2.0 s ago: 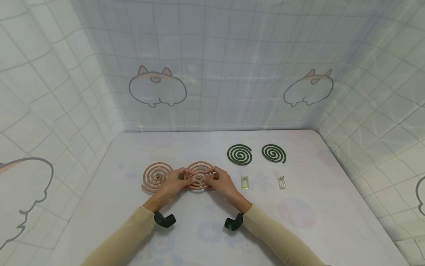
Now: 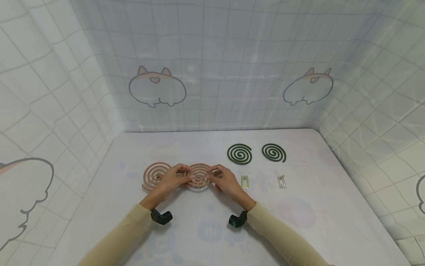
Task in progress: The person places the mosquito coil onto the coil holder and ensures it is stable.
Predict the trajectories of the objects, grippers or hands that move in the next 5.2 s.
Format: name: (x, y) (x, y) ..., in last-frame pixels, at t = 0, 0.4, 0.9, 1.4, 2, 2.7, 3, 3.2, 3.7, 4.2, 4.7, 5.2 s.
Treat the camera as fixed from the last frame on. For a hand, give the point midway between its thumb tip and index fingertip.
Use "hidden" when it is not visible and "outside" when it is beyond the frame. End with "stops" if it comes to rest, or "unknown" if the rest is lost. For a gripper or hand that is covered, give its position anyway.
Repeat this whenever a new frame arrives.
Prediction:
left hand: (185, 175) (184, 176) (182, 172) (182, 164) (191, 160) (201, 156) (205, 155) (208, 154) (214, 152) (217, 150) (223, 150) (226, 151)
right hand: (201, 175) (203, 174) (205, 173) (209, 169) (214, 166) (221, 164) (224, 162) (227, 160) (233, 157) (240, 156) (244, 152) (245, 151)

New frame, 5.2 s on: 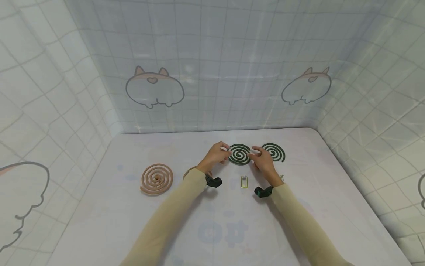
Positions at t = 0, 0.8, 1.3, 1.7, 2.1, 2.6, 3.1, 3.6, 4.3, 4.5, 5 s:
green mosquito coil: (239, 154) (239, 154) (239, 153) (239, 152) (239, 151) (240, 149) (242, 151) (242, 153) (243, 157) (244, 159) (245, 162)
left hand: (225, 151) (224, 152) (224, 151) (224, 151) (225, 151) (227, 149) (228, 150) (229, 151) (231, 157) (232, 160) (234, 164)
right hand: (245, 151) (244, 153) (243, 151) (243, 149) (244, 147) (245, 147) (245, 149) (245, 152) (246, 156) (247, 158) (248, 161)

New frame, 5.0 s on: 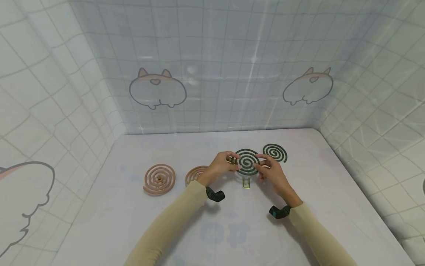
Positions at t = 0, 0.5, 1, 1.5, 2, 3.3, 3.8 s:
green mosquito coil: (247, 162) (248, 165) (249, 168) (249, 172) stops
left hand: (236, 164) (236, 167) (238, 170) (240, 175) stops
right hand: (250, 161) (250, 164) (251, 168) (250, 171) stops

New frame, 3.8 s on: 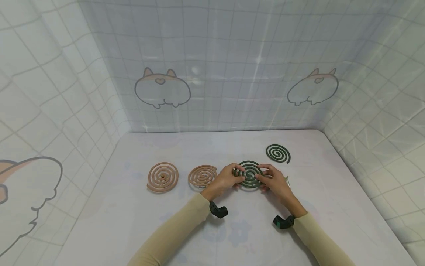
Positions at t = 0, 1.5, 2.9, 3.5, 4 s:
left hand: (240, 176) (238, 166) (254, 152) (263, 151) (264, 152)
right hand: (252, 173) (258, 168) (271, 159) (278, 156) (284, 153)

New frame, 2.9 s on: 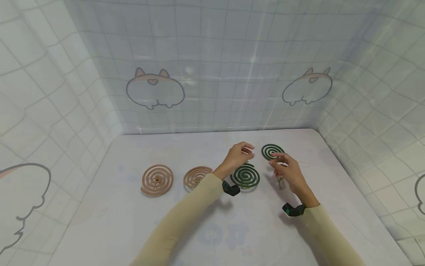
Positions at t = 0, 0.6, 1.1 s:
left hand: (250, 152) (258, 151) (260, 152)
right hand: (266, 159) (274, 156) (280, 153)

